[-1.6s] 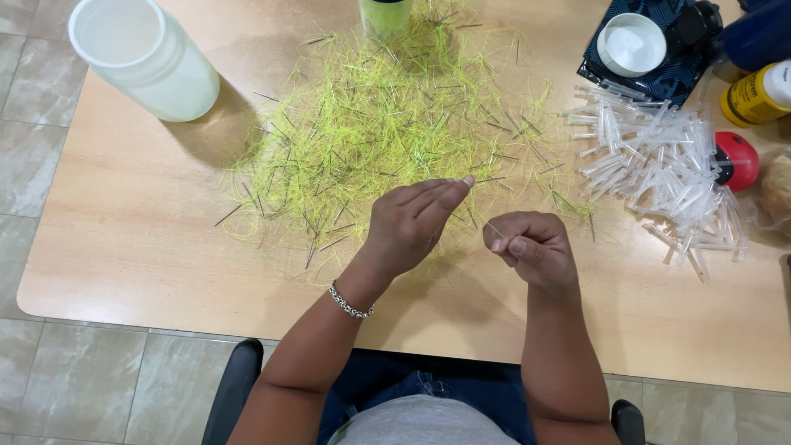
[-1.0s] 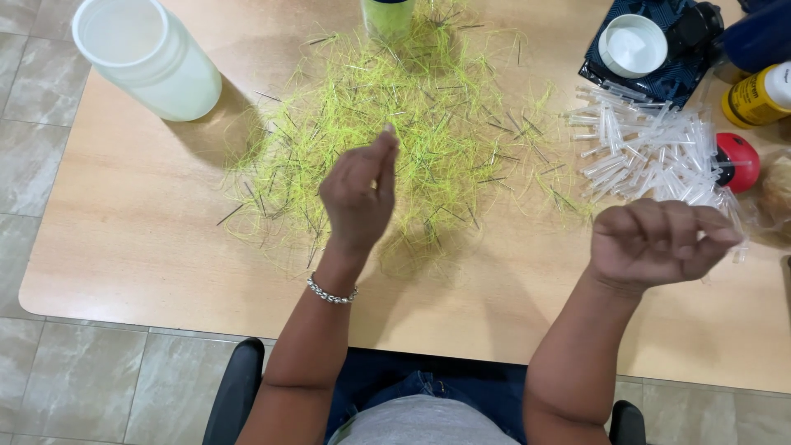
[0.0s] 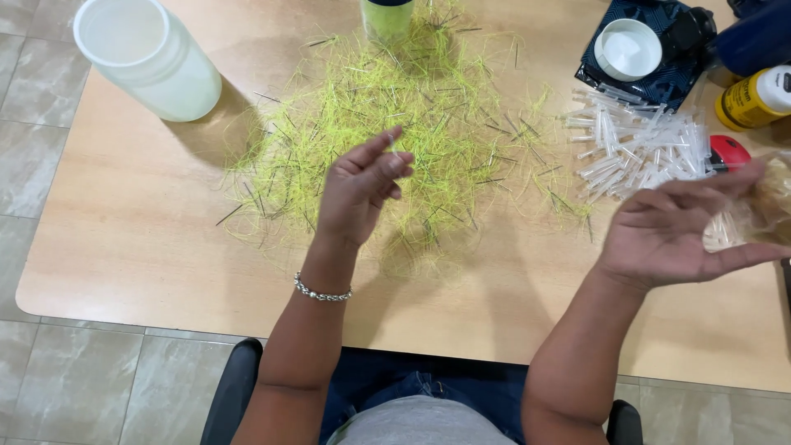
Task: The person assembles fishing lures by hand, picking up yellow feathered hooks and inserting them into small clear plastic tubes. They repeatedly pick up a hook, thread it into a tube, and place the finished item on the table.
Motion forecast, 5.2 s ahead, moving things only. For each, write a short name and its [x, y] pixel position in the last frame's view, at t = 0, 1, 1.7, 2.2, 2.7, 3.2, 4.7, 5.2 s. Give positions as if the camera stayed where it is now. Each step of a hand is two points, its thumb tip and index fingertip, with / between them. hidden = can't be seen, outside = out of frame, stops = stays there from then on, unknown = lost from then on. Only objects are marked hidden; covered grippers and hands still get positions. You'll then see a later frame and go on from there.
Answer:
metal needle with yellow thread: [400, 158] [468, 240] [467, 228] [451, 200] [465, 197] [471, 198] [342, 131] [469, 198]
left hand: [401, 164]/[397, 132] [465, 258]/[476, 234] [461, 248]/[476, 218] [456, 202]/[451, 164] [456, 201]/[461, 195] [459, 210]/[467, 197] [344, 133]/[331, 111] [467, 205]/[466, 184]
right hand: [779, 258]/[762, 166] [471, 238]/[470, 231] [472, 225]/[473, 220] [458, 215]/[462, 219] [472, 201]/[472, 201] [480, 196]/[481, 195] [779, 240]/[790, 230] [467, 212]/[473, 200]

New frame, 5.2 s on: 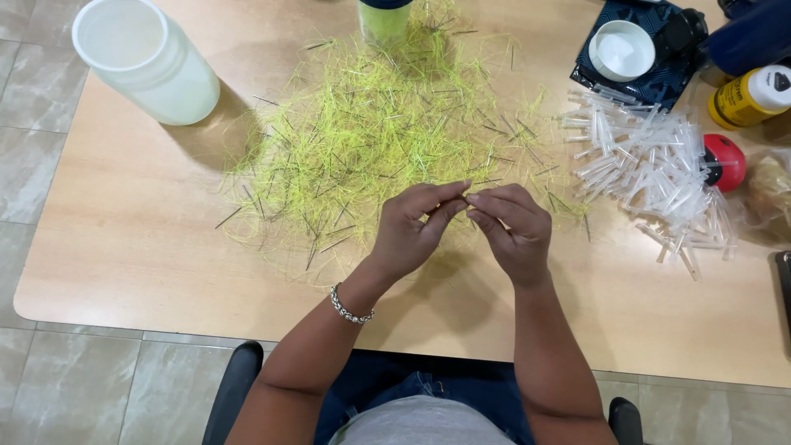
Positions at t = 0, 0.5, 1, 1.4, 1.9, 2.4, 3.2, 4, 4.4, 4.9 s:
metal needle with yellow thread: [466, 198] [474, 210] [474, 211] [462, 201] [461, 195] [467, 195] [480, 210] [461, 197] stops
left hand: [464, 205]/[464, 184] [468, 223]/[473, 204] [466, 228]/[474, 207] [459, 211]/[461, 181] [459, 201]/[462, 182] [456, 204]/[464, 194] [471, 231]/[483, 206] [461, 207]/[462, 179] [461, 205]/[462, 178] [452, 201]/[462, 189]
right hand: [464, 212]/[471, 200] [482, 200]/[482, 200] [481, 198]/[478, 197] [463, 202]/[463, 207] [460, 199]/[464, 207] [474, 193]/[474, 196] [483, 194]/[479, 196] [451, 206]/[461, 211] [449, 207]/[457, 210] [462, 199]/[464, 202]

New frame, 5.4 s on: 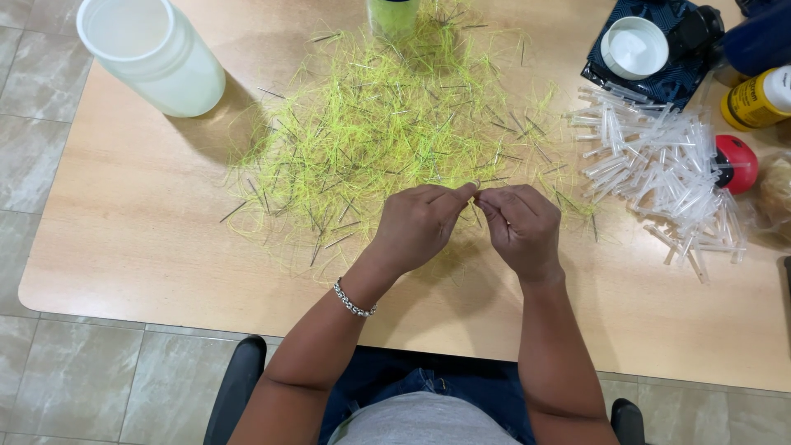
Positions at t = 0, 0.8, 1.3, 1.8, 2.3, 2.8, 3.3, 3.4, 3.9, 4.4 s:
metal needle with yellow thread: [475, 194] [477, 195] [480, 207] [456, 190] [478, 191] [485, 220] [462, 196] [457, 191] [474, 191] [481, 192]
left hand: [463, 201]/[469, 197] [463, 207]/[473, 192] [475, 227]/[481, 201] [463, 198]/[461, 169] [455, 198]/[477, 186] [478, 234]/[488, 213] [463, 207]/[467, 177] [462, 202]/[463, 171] [466, 201]/[467, 204] [461, 201]/[485, 187]
right hand: [480, 194]/[481, 196] [482, 191]/[483, 190] [487, 193]/[486, 193] [463, 199]/[466, 208] [486, 192]/[487, 194] [497, 196]/[499, 196] [467, 202]/[471, 208] [466, 203]/[467, 211] [476, 198]/[476, 203] [483, 196]/[481, 200]

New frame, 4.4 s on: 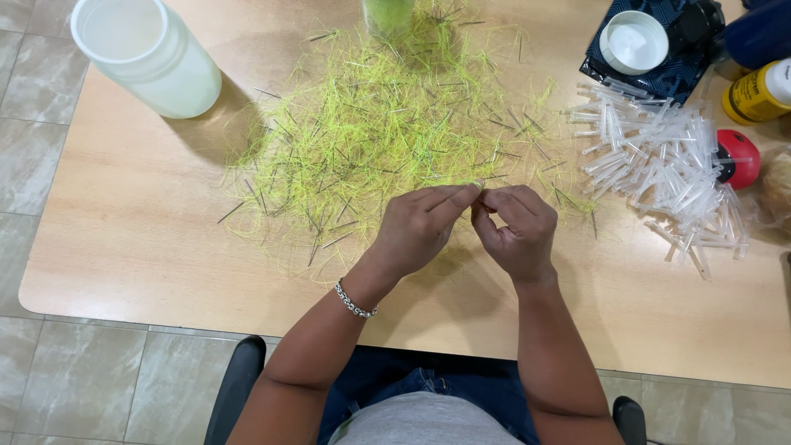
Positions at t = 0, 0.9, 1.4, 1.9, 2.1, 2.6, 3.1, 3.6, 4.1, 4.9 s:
metal needle with yellow thread: [480, 189] [475, 197] [479, 203] [476, 212] [468, 215] [487, 203] [487, 203] [483, 200] [469, 203] [629, 272]
left hand: [459, 198]/[482, 184] [467, 211]/[474, 193] [470, 212]/[471, 189] [458, 214]/[469, 188] [461, 216]/[470, 188] [484, 218]/[484, 203] [481, 209]/[475, 200] [475, 204]/[472, 196] [474, 202]/[471, 197] [600, 256]/[596, 246]
right hand: [481, 194]/[479, 197] [474, 209]/[472, 191] [477, 211]/[484, 205] [463, 221]/[467, 202] [464, 214]/[470, 207] [497, 194]/[497, 195] [495, 196]/[496, 199] [493, 193]/[496, 195] [465, 209]/[469, 194] [639, 271]/[635, 274]

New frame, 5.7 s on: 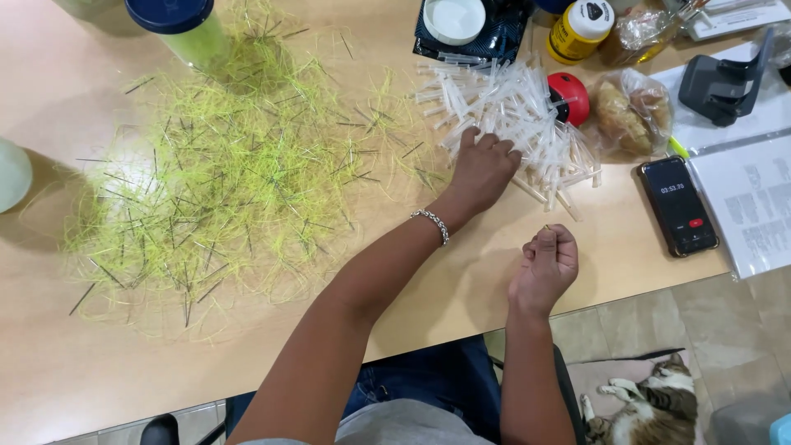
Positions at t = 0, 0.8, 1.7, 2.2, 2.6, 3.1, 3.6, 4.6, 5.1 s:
metal needle with yellow thread: [548, 227] [526, 225] [302, 198] [298, 195] [292, 197] [295, 200] [289, 205] [299, 212] [296, 210]
small clear plastic tube: hidden [450, 179] [279, 193] [273, 189] [272, 200] [277, 202] [277, 205] [292, 214] [293, 211]
left hand: [507, 165]/[513, 158] [441, 189]/[440, 170] [294, 194]/[298, 190] [293, 191]/[294, 187] [304, 197]/[299, 193] [306, 201]/[303, 194] [296, 207]/[302, 199] [296, 217]/[301, 208] [300, 214]/[309, 206]
right hand: [546, 231]/[549, 229] [527, 227]/[528, 225] [307, 191]/[309, 194] [307, 187]/[309, 190] [304, 188]/[305, 192] [302, 201]/[300, 193] [304, 206]/[299, 198] [303, 212]/[303, 204] [302, 213]/[296, 199]

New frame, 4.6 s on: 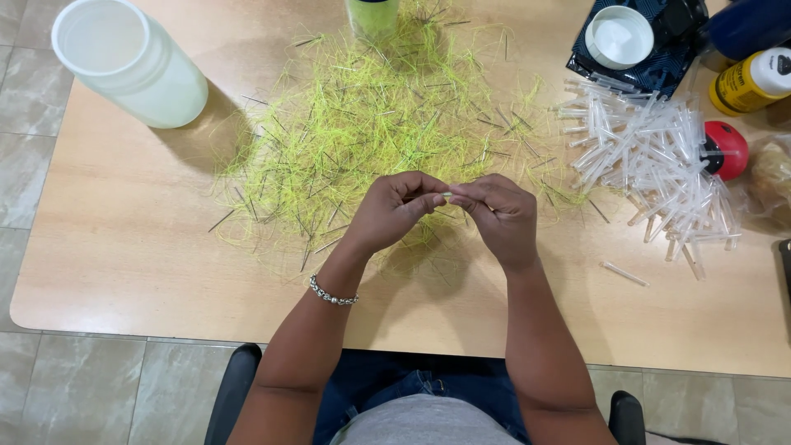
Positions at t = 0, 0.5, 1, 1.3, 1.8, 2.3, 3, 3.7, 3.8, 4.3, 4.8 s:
metal needle with yellow thread: [445, 195] [447, 193] [450, 197] [448, 195] [451, 193] [447, 189] [444, 188] [98, 11] hidden hidden hidden
small clear plastic tube: [438, 195] [443, 193] [445, 195] [443, 194] [446, 193] [443, 189] [440, 188] [97, 12] hidden hidden hidden
left hand: [440, 199]/[445, 192] [452, 198]/[457, 192] [455, 200]/[454, 196] [451, 196]/[449, 192] [451, 193]/[452, 195] [449, 187]/[452, 190] [445, 183]/[450, 189] [75, 11]/[89, 7] [87, 36]/[99, 42] [124, 38]/[136, 47] [228, 62]/[217, 59]
right hand: [450, 196]/[453, 189] [450, 197]/[451, 182] [445, 207]/[451, 184] [452, 200]/[456, 190] [451, 196]/[457, 189] [452, 191]/[457, 186] [448, 191]/[452, 184] [455, 196]/[452, 188] [452, 197]/[450, 191] [452, 198]/[451, 191] [466, 181]/[466, 171]

